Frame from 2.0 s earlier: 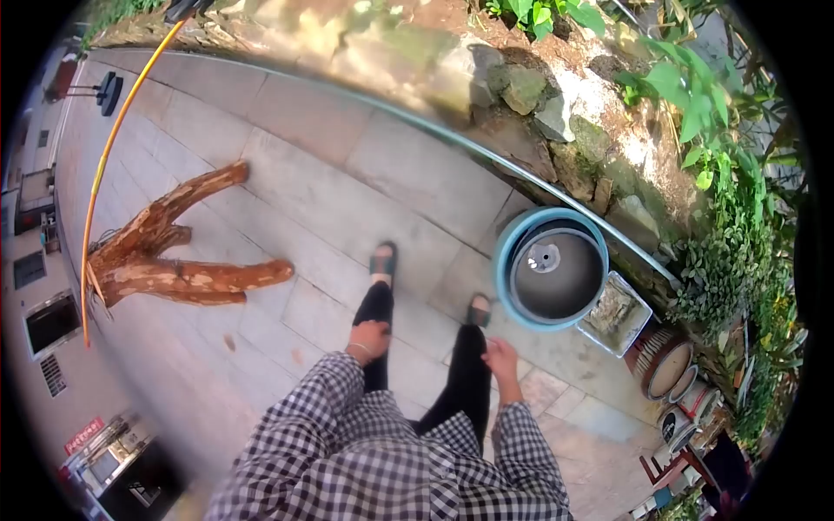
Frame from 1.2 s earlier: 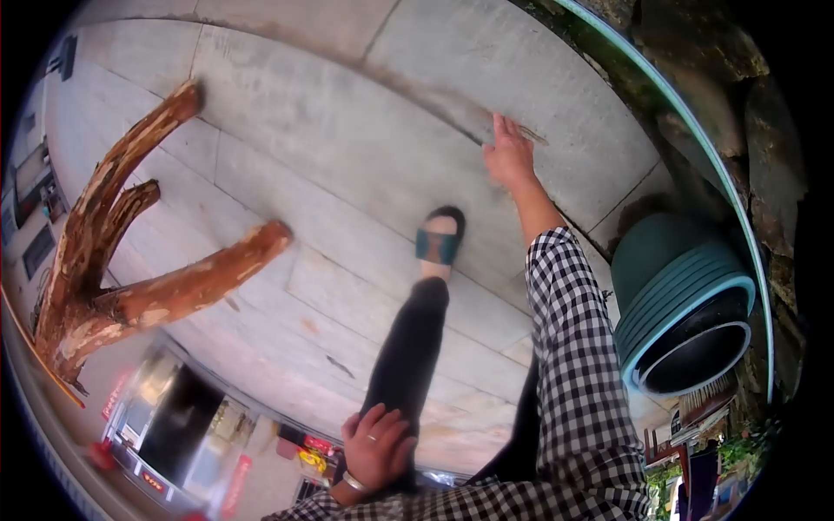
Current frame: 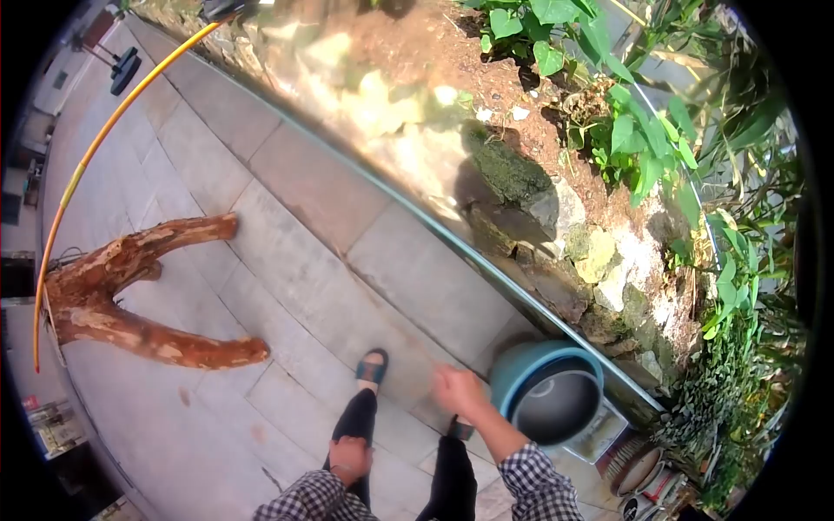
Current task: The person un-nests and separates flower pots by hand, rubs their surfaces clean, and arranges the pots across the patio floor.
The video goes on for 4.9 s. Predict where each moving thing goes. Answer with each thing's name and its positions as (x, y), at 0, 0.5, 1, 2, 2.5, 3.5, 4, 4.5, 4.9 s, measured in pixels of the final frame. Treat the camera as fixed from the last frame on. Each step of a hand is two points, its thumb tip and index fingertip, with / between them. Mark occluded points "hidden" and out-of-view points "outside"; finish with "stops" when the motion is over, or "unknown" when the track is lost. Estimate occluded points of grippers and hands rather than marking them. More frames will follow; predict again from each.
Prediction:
long thin wooden stick: (362, 214) (388, 141) (551, 157) stops
shallow dark gray pot: (555, 402) (555, 402) (555, 402) (553, 403) (553, 403) (561, 427) (550, 425) (437, 344) (431, 310)
left hand: (371, 451)/(362, 448) (374, 450)/(364, 445) (372, 447)/(362, 445) (527, 403)/(521, 387) (531, 388)/(535, 366) (543, 413)/(554, 391) (504, 421)/(515, 391) (380, 329)/(377, 307) (379, 293)/(377, 273)
right hand: (435, 380)/(440, 381) (557, 338)/(557, 330) (634, 237)/(642, 220) (559, 433)/(559, 438) (563, 433)/(560, 440) (574, 458)/(575, 455) (573, 466)/(575, 461) (476, 375)/(490, 364) (466, 340)/(480, 332)

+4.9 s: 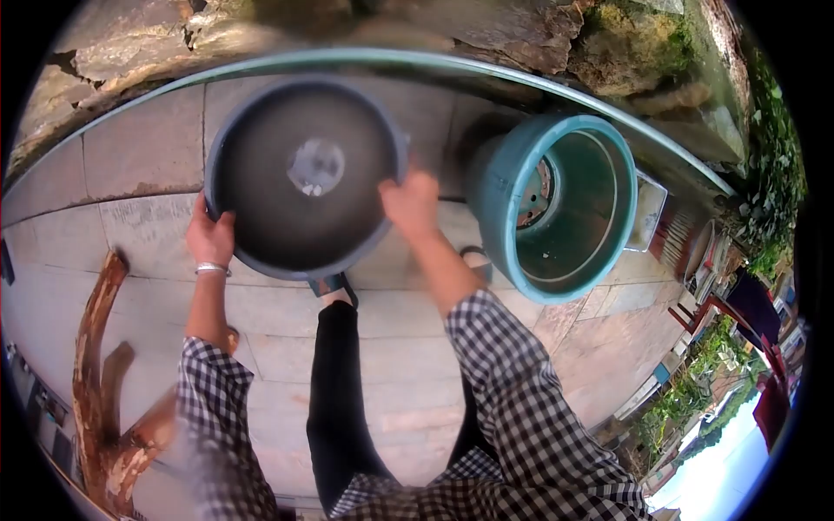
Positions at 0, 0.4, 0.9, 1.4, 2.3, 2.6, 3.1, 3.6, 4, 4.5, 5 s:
shallow dark gray pot: (308, 177) (294, 149) (285, 147) (295, 146) stops
teal pot with dark green interior: (558, 208) (558, 208) (558, 208) (558, 208) (557, 206) (558, 208) (611, 262) (640, 340) (612, 353) (602, 355) (607, 384)
left hand: (226, 213)/(208, 190) (220, 181)/(205, 163) (210, 177)/(196, 163) (205, 178)/(187, 159) (522, 195)/(509, 172) (509, 197)/(496, 177) (535, 302)/(530, 278) (532, 281)/(498, 255) (503, 245)/(478, 246) (507, 241)/(486, 238) (455, 348)/(443, 334)
right hand: (390, 184)/(408, 157) (369, 154)/(389, 129) (352, 148)/(377, 122) (376, 197)/(389, 164) (597, 253)/(603, 251) (603, 257)/(608, 259) (660, 310)/(659, 300) (666, 396)/(671, 387) (630, 403)/(631, 396) (618, 400)/(616, 394) (607, 430)/(606, 425)

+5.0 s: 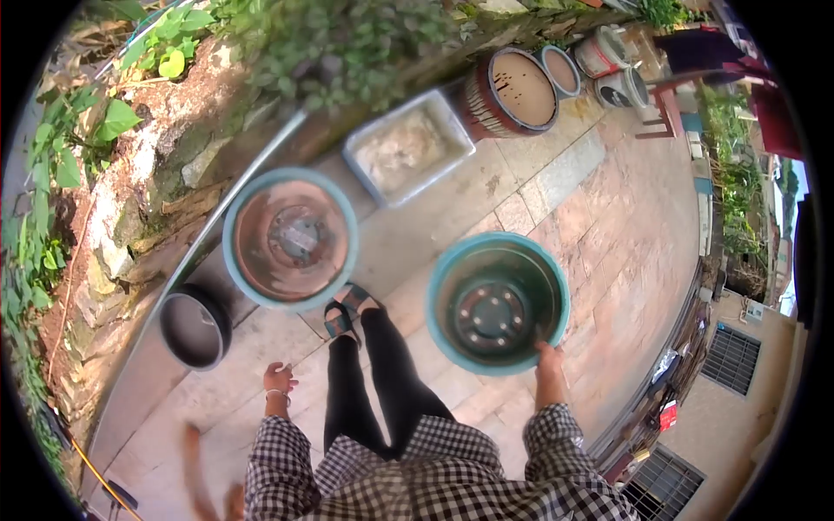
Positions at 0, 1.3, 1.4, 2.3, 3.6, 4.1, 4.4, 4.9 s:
teal pot with dark green interior: (498, 303) (616, 281) (617, 265) (617, 103) (587, 62) stops
left hand: (289, 367)/(282, 363) (472, 283)/(462, 278) (474, 270)/(463, 267) (586, 21)/(587, 12) (565, 4)/outside (578, 19)/(581, 5) (544, 158)/(534, 154) (559, 267)/(553, 274)
right hand: (542, 344)/(546, 337) (618, 323)/(616, 319) (622, 307)/(620, 304) (630, 130)/(626, 130) (582, 106)/(575, 112) (566, 125)/(559, 128) (564, 105)/(560, 101) (555, 97)/(555, 92)

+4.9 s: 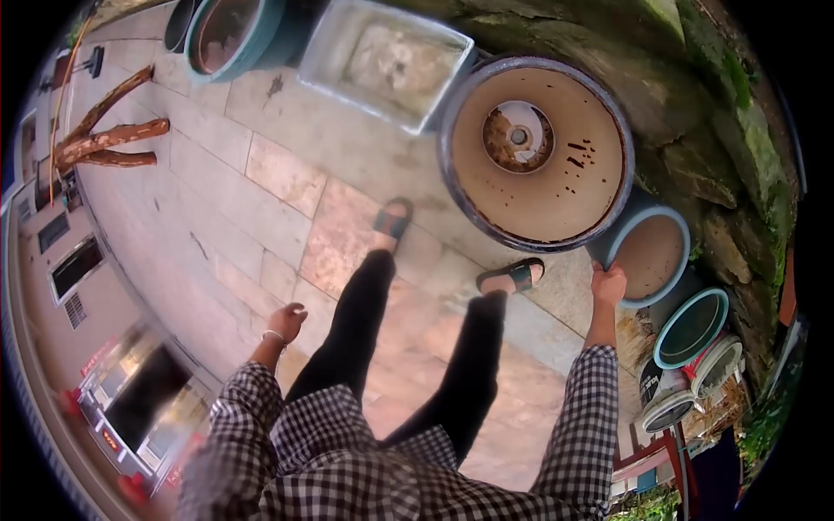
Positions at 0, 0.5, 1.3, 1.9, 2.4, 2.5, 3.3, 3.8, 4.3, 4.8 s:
tall blue-gray pot with tan interior: (642, 254) (613, 283) (444, 324) (298, 294) (184, 208) (171, 200) (156, 120) (170, 101) (178, 112) (172, 106)
left hand: (303, 314)/(300, 308) (285, 330)/(285, 326) (217, 341)/(218, 338) (240, 285)/(247, 270) (164, 235)/(175, 227) (155, 232)/(164, 224) (143, 144)/(150, 142) (153, 123)/(158, 121) (158, 134)/(161, 133) (139, 103)/(137, 98)
right hand: (596, 261)/(607, 261) (610, 314)/(621, 307) (429, 357)/(450, 358) (277, 328)/(289, 318) (169, 258)/(172, 256) (158, 244)/(161, 243) (240, 166)/(246, 162) (213, 169)/(221, 170) (232, 89)/(245, 87) (269, 38)/(288, 34)

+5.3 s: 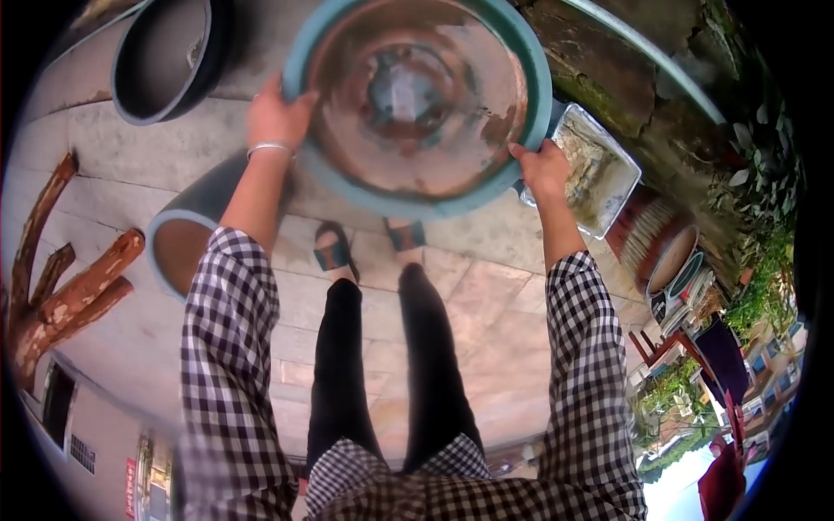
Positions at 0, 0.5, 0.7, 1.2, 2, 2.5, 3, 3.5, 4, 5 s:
teal pot with muddy interior: (417, 99) (418, 136) (413, 167) (400, 182) (393, 201) (431, 196) (395, 216) (388, 212) (379, 222) (348, 237)
stack of teal pots: (417, 104) (418, 139) (413, 167) (406, 179) (455, 178) (488, 191) (453, 194) (444, 194) (432, 204) (373, 214)
left hand: (310, 94)/(288, 82) (303, 141)/(284, 131) (301, 182)/(281, 171) (297, 207)/(273, 188) (485, 194)/(466, 174) (467, 246)/(451, 213) (408, 256)/(396, 229) (380, 210)/(373, 199) (368, 234)/(369, 223) (376, 242)/(372, 225)
right hand: (512, 146)/(530, 152) (513, 182)/(527, 187) (511, 204)/(528, 201) (500, 228)/(518, 222) (497, 231)/(496, 225) (479, 250)/(477, 254) (443, 257)/(447, 261) (431, 246)/(434, 238) (389, 208)/(405, 201) (409, 213)/(420, 231)

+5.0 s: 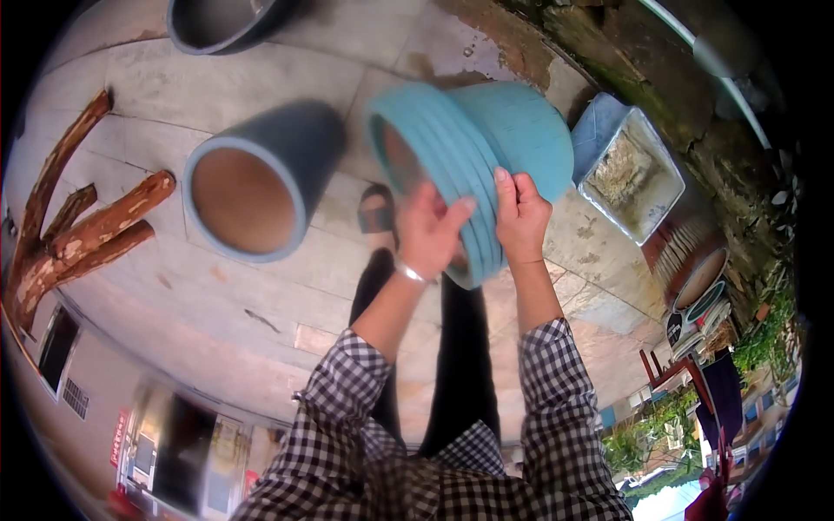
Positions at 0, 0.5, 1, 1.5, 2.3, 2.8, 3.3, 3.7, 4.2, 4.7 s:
teal pot with muddy interior: (437, 182) (453, 173) (468, 179) (507, 177) (510, 173) (535, 181) (518, 237) (534, 278) (563, 284) (549, 281)
stack of teal pots: (485, 154) (505, 120) (513, 128) (514, 168) (512, 168) (544, 153) (586, 134) stops
left hand: (468, 190)/(463, 174) (515, 249)/(501, 236) (373, 162)/(344, 143) (400, 161)/(389, 157) (393, 182)/(370, 169) (394, 208)/(361, 201) (342, 218)/(317, 219) (447, 339)/(424, 288) (539, 330)/(517, 310) (549, 354)/(534, 333)
right hand: (499, 170)/(504, 191) (528, 135)/(537, 132) (575, 167)/(565, 174) (619, 201)/(617, 208) (607, 198)/(623, 215) (630, 203)/(647, 223) (632, 293)/(647, 290) (543, 325)/(542, 315) (533, 362)/(529, 355) (543, 350)/(538, 345)

